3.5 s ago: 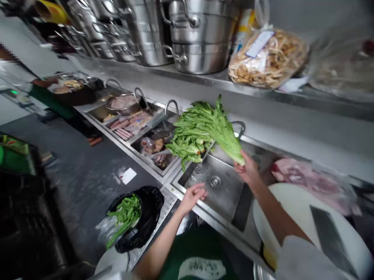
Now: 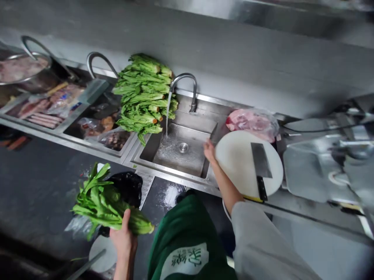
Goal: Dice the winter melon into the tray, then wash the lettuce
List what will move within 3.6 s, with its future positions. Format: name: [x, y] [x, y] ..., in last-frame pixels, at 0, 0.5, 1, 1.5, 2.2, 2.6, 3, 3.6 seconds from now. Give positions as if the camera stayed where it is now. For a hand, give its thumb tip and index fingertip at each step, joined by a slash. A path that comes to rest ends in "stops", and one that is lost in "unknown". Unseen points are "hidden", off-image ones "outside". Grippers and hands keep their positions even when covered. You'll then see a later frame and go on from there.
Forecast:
head of green lettuce: [112, 210] [158, 169] [236, 147] [233, 152] [227, 163] stops
black-handled steel cleaver: [261, 165] [267, 166] [284, 169] [282, 175] [271, 175] [292, 184] [283, 178] hidden
left hand: [128, 208]/[122, 205] [170, 171]/[169, 167] [230, 154]/[222, 145] [243, 163]/[243, 158] [247, 166]/[242, 161] [258, 168]/[259, 166] [240, 165]/[237, 163] [155, 171]/[155, 168]
right hand: [204, 145]/[203, 139] [255, 182]/[256, 174] [277, 191]/[277, 182] [276, 194]/[274, 198] [272, 200]/[270, 202] [292, 210]/[289, 213] [286, 200]/[282, 203] unknown

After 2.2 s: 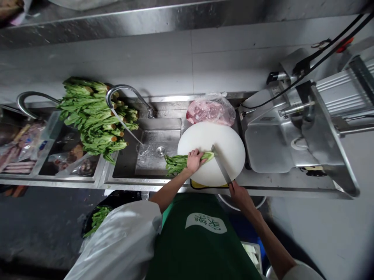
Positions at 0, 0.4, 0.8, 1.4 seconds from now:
black-handled steel cleaver: [221, 165] [243, 168] [235, 164] hidden
left hand: [207, 159]/[204, 154] [220, 156]/[222, 155] [194, 161]/[194, 159] [116, 191]/[117, 187]
right hand: [231, 186]/[230, 189] [250, 191]/[250, 194] [243, 183]/[243, 186] unknown

